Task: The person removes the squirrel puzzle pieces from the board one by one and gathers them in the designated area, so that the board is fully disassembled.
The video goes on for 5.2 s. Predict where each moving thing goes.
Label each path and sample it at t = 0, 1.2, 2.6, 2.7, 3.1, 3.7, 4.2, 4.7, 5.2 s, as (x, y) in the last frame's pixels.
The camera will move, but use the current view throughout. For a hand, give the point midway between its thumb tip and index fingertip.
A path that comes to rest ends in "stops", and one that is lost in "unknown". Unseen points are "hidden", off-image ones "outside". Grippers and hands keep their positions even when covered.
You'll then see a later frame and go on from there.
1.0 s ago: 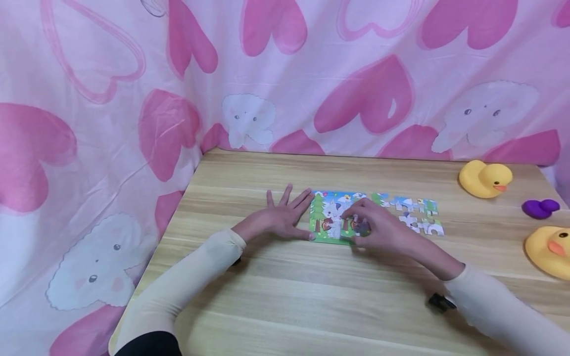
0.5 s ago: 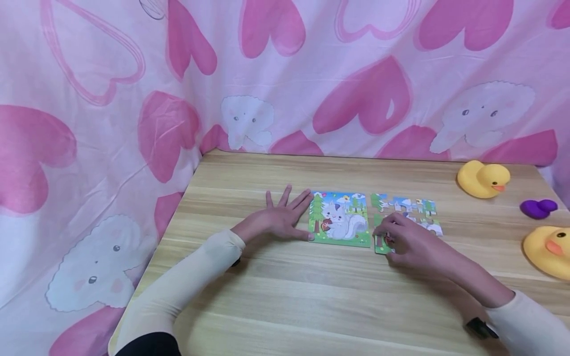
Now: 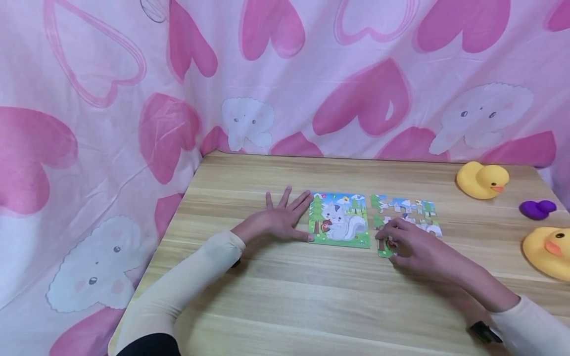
puzzle piece with white squirrel body: (339, 231) (338, 232) (337, 232) (339, 231) (360, 235) (407, 245) (413, 249) stops
right hand: (386, 252) (333, 237) (334, 234) (336, 234) (357, 237) (407, 249) (413, 253) (403, 246) (361, 238)

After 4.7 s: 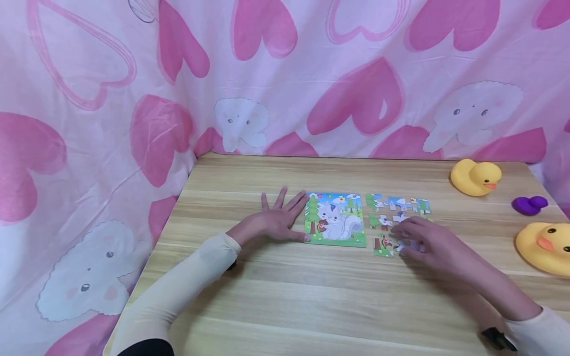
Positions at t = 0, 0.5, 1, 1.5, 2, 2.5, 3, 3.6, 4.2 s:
puzzle piece with squirrel tail and grass: (354, 233) (354, 233) (354, 232) (354, 232) (353, 231) (351, 232) (376, 232) (431, 246) (434, 248)
right hand: (399, 245) (357, 237) (349, 229) (348, 234) (348, 235) (349, 237) (373, 238) (430, 250) (434, 252)

